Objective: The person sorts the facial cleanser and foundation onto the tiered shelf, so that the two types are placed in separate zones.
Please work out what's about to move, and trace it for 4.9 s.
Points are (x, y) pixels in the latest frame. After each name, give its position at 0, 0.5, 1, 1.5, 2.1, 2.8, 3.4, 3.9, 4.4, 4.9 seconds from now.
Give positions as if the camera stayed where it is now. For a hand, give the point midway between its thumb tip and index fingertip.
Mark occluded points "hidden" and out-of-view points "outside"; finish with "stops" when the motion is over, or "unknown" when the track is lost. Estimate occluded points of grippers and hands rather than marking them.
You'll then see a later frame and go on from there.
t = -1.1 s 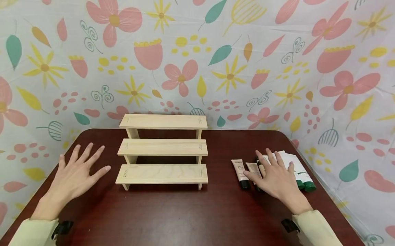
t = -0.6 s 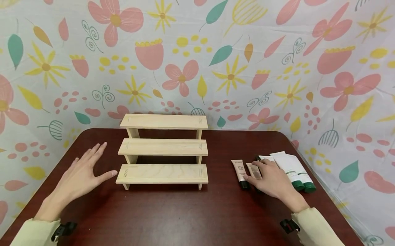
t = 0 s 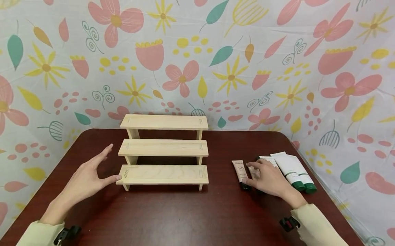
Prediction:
beige BB cream tube with black cap: (241, 174) (241, 174) (241, 174) (238, 173) (234, 173) (232, 173) (231, 174) (231, 175) (232, 175) (233, 166)
left hand: (124, 160) (127, 162) (128, 165) stops
right hand: (251, 172) (252, 172) (251, 172) (246, 173) (242, 173) (239, 173) (240, 175) (240, 178) (240, 179) (241, 170)

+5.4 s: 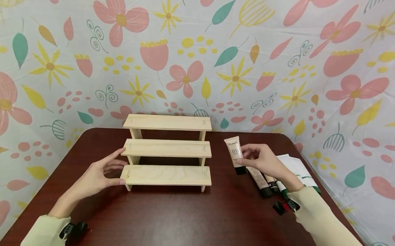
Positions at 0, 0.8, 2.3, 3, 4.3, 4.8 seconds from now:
beige BB cream tube with black cap: (236, 155) (213, 140) (151, 106) (141, 106) stops
right hand: (244, 158) (219, 143) (157, 107) (149, 106) (148, 108) (152, 107)

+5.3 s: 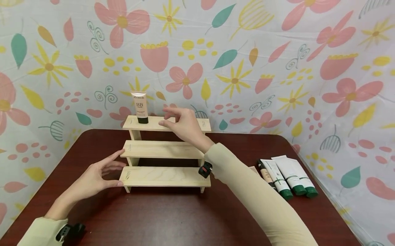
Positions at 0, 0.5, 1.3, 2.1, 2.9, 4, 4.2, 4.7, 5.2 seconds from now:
beige tube with small print and black cap: (254, 171) (254, 171) (254, 171) (254, 171) (254, 171) (250, 178) (245, 176) stops
right hand: (167, 116) (189, 136) (244, 159) (267, 176) (267, 176) (255, 174) (250, 173) (247, 172) (247, 173)

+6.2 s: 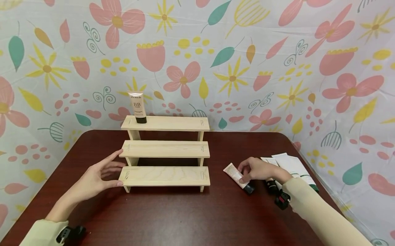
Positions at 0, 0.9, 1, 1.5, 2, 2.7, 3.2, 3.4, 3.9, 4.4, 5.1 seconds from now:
beige tube with small print and black cap: (238, 177) (236, 171) (235, 170) (235, 154) (234, 134) (199, 119) (180, 111) (173, 109) (160, 107) stops
right hand: (246, 178) (243, 173) (242, 171) (242, 155) (242, 135) (206, 120) (187, 110) (179, 107) (168, 106) stops

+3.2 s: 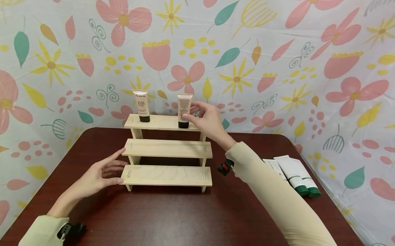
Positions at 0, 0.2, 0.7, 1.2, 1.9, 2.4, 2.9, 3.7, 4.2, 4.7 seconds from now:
beige tube with small print and black cap: (184, 111) (177, 109) (164, 106) stops
right hand: (191, 110) (183, 107) (171, 106) (171, 106) (173, 108) (187, 112) (213, 127) (255, 156) (271, 166) (273, 171)

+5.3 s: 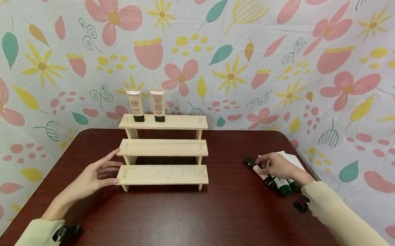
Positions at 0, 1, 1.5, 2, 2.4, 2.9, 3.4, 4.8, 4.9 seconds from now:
black tube with beige label: (260, 172) (245, 171) (243, 171) (242, 172) (241, 171) (240, 167) (235, 153) (211, 110) (208, 109)
right hand: (262, 167) (251, 168) (248, 169) (249, 172) (249, 173) (248, 170) (243, 157) (219, 114) (215, 112)

